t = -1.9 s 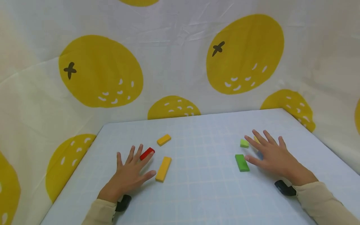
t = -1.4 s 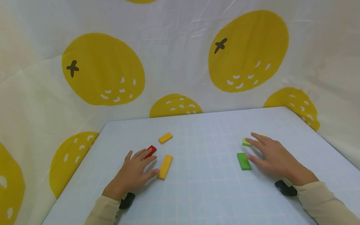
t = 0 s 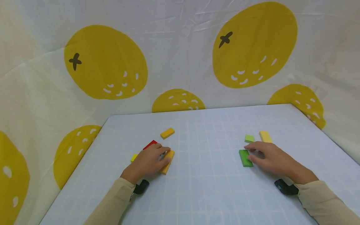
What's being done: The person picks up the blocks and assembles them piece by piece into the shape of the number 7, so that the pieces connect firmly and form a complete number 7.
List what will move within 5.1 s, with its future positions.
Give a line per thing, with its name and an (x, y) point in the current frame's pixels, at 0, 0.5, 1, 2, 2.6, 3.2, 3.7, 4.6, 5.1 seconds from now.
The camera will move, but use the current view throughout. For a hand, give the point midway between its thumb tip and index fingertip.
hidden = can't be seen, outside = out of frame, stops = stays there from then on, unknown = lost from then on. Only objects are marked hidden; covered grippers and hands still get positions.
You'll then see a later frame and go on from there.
long orange-yellow block: (168, 162) (168, 162) (168, 162) (168, 161) (168, 162) (168, 162) (169, 162) (173, 162) (175, 163)
left hand: (168, 157) (169, 156) (169, 156) (171, 158) (171, 158) (172, 158) (173, 157) (176, 156) (178, 157)

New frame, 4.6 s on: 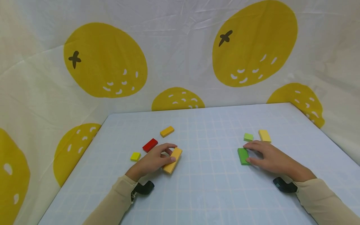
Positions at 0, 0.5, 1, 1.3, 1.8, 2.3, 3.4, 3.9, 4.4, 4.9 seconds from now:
long orange-yellow block: (173, 161) (175, 161) (179, 164) (182, 165) (183, 166) (184, 167) stops
left hand: (176, 154) (178, 156) (181, 158) (183, 160) (184, 160) (185, 161) stops

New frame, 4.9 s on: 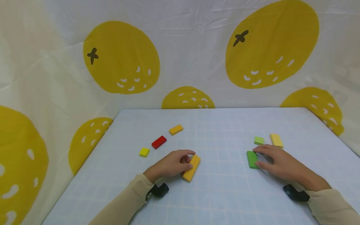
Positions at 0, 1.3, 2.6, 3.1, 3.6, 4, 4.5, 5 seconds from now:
left hand: (194, 162) (194, 165) (190, 162) (186, 160) (178, 154) (167, 147) (158, 141) (151, 139)

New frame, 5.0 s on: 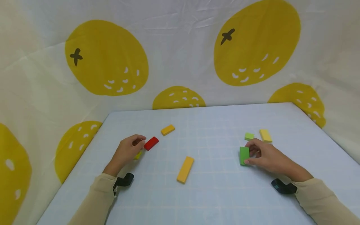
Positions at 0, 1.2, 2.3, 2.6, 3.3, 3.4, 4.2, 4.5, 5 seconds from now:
green rectangular block: (245, 156) (244, 156) (243, 154) (241, 153) (229, 148) (225, 146) (213, 137) (209, 135) (205, 135)
left hand: (143, 141) (135, 147) (136, 154) stops
right hand: (245, 155) (246, 154) (245, 151) (243, 149) (231, 145) (227, 143) (214, 133) (210, 132) (204, 132)

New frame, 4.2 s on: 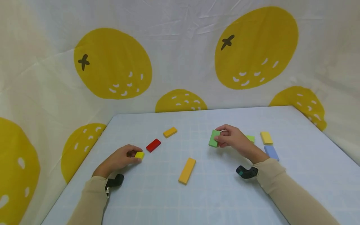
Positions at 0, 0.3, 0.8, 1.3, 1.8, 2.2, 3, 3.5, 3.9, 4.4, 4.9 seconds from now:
green rectangular block: (214, 138) (210, 136) (206, 137) (201, 142) (198, 146) (195, 149) stops
right hand: (215, 135) (211, 134) (205, 133) (201, 138) (197, 142) (195, 145) (195, 147) stops

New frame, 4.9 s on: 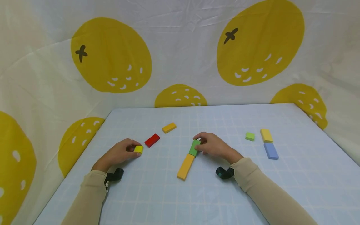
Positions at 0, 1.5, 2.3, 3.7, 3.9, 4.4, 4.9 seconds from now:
small bright yellow square block: (138, 149) (139, 149) (139, 149) (139, 148) (139, 148) (138, 144) (139, 141)
left hand: (138, 151) (138, 151) (138, 151) (138, 150) (138, 149) (138, 145) (138, 142)
right hand: (194, 145) (194, 145) (194, 146) (195, 144) (197, 143) (204, 139) (217, 132)

